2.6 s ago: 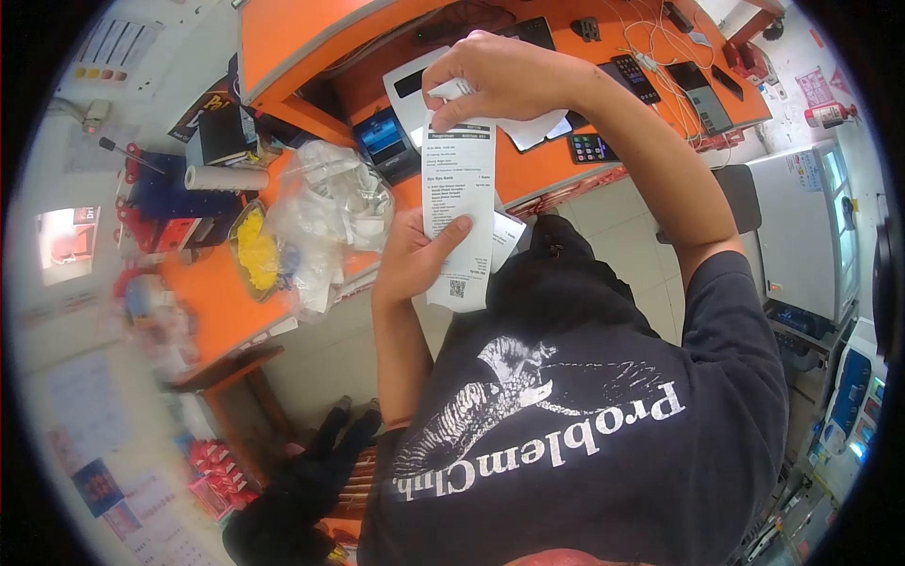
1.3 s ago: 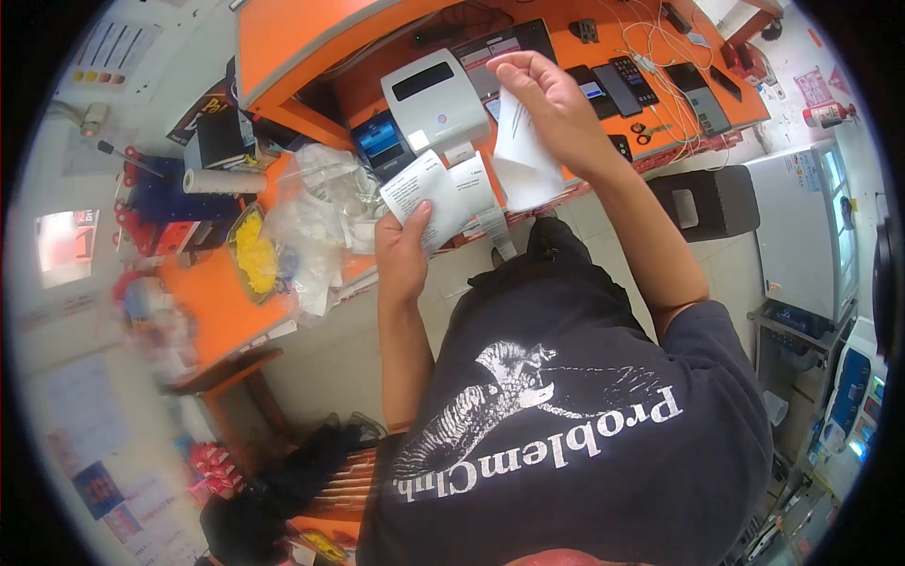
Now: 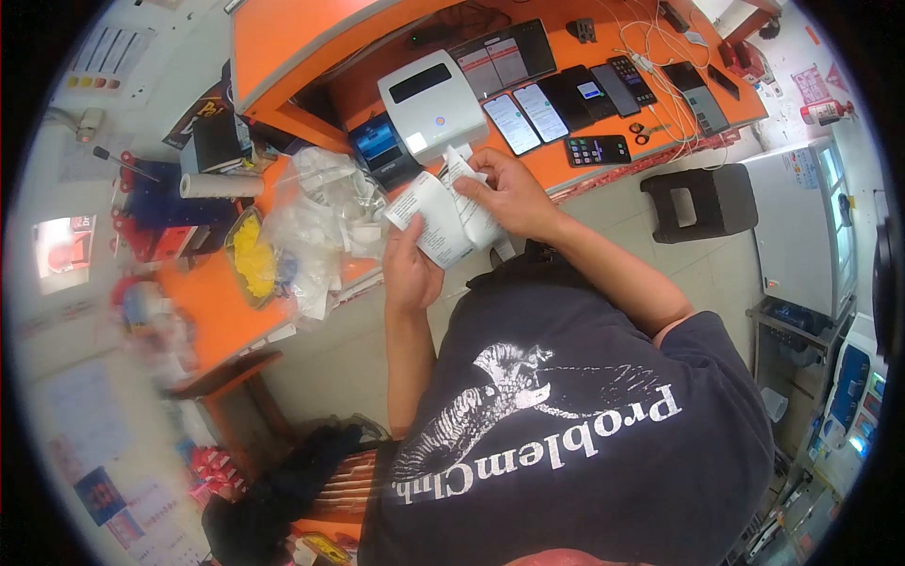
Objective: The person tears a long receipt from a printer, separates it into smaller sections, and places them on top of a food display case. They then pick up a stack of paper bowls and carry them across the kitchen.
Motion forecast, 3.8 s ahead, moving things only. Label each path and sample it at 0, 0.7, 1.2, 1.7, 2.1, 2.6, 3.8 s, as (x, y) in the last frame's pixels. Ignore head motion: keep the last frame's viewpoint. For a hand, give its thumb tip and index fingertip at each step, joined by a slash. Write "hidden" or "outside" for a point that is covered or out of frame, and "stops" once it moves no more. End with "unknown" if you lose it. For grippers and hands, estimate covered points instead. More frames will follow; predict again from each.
printed paper receipts: (438, 216) (401, 283) (388, 338) (405, 394) (425, 417) (429, 406) (424, 403)
small white paper scrap: (458, 160) (528, 260) (467, 201) (277, 194) hidden hidden hidden
left hand: (411, 213)/(430, 191) (387, 284)/(395, 267) (379, 343)/(382, 324) (401, 401)/(398, 383) (419, 425)/(417, 407) (426, 415)/(423, 399) (422, 411)/(419, 396)
right hand: (461, 182)/(462, 176) (531, 261)/(526, 260) (460, 196)/(466, 193) (289, 200)/(276, 200) (318, 220)/(320, 208) (278, 268)/(282, 272) (286, 250)/(264, 243)

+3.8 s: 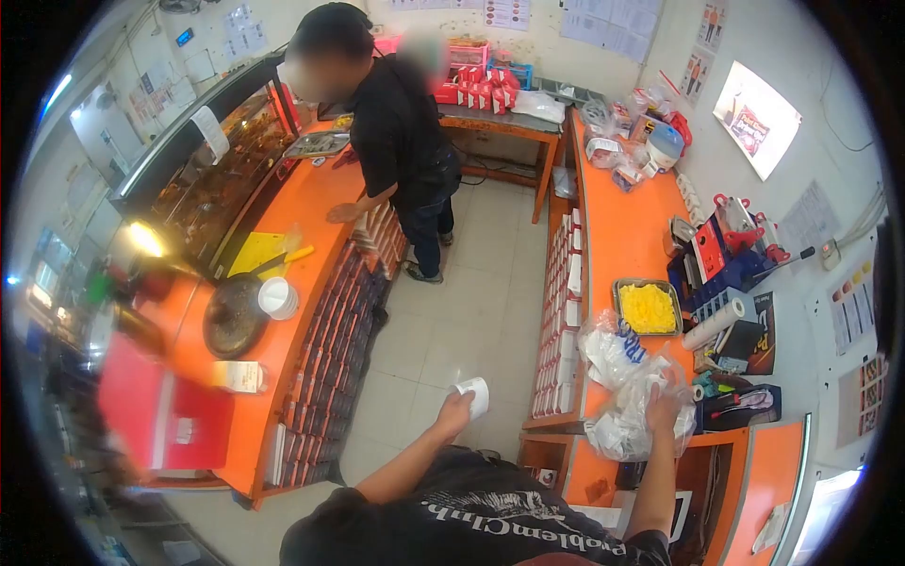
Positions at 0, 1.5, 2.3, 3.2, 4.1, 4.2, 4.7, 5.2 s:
printed paper receipts: (474, 396) outside outside hidden hidden hidden (167, 555) (151, 511)
left hand: (470, 393)/(479, 394) outside outside unknown
right hand: (654, 386)/(669, 370) outside outside unknown

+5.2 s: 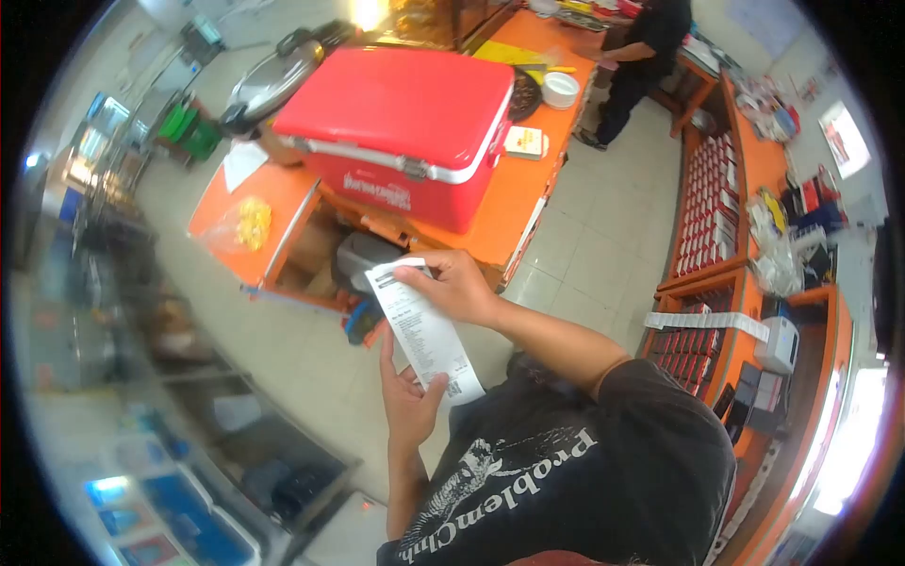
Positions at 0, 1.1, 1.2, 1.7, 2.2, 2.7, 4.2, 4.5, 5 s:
printed paper receipts: (424, 333) (634, 120) (632, 104) (593, 26) outside outside outside stops
left hand: (442, 372)/(390, 330) (643, 156)/(632, 118) (644, 136)/(627, 99) (616, 59)/(585, 38) (569, 4)/outside outside outside stops
right hand: (400, 274)/(393, 272) (639, 113)/(634, 105) (636, 97)/(631, 90) (591, 15)/(586, 7) outside outside outside stops

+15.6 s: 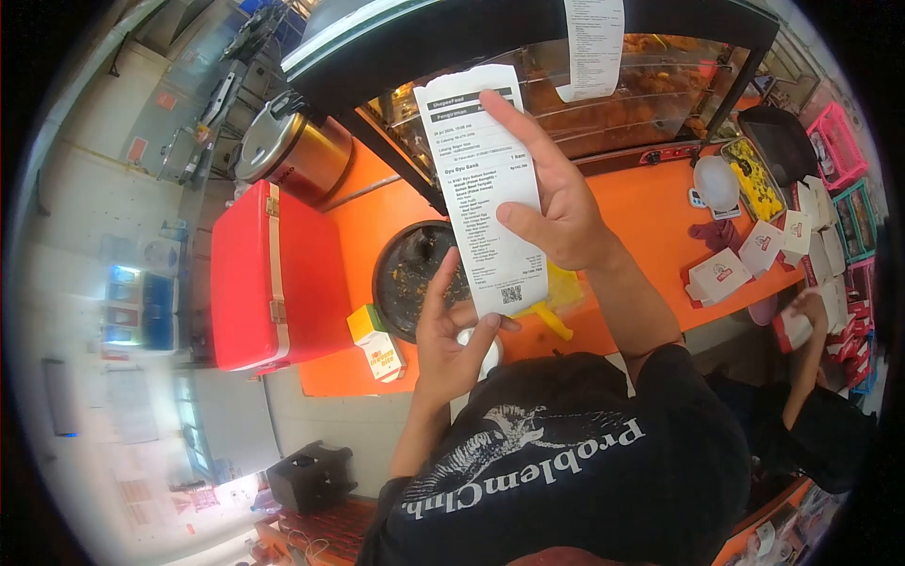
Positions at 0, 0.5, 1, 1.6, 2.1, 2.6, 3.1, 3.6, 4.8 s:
printed paper receipts: (484, 191) (484, 191) (487, 193) (468, 152) (406, 66) (392, 65) (405, 47) stops
left hand: (494, 316)/(453, 253) (495, 315)/(454, 254) (498, 317)/(456, 255) (488, 308)/(443, 251) (441, 326)/(400, 291) (394, 318)/(359, 280) (387, 357)/(364, 328) (383, 355)/(365, 324) (654, 294)/(640, 262)
right hand: (506, 208)/(490, 103) (507, 210)/(490, 102) (507, 211)/(493, 104) (474, 159)/(457, 83) (382, 36)/(383, 20) (376, 58)/(381, 11) (383, 53)/(391, 10) (383, 82)/(396, 13) (782, 287)/(786, 279)

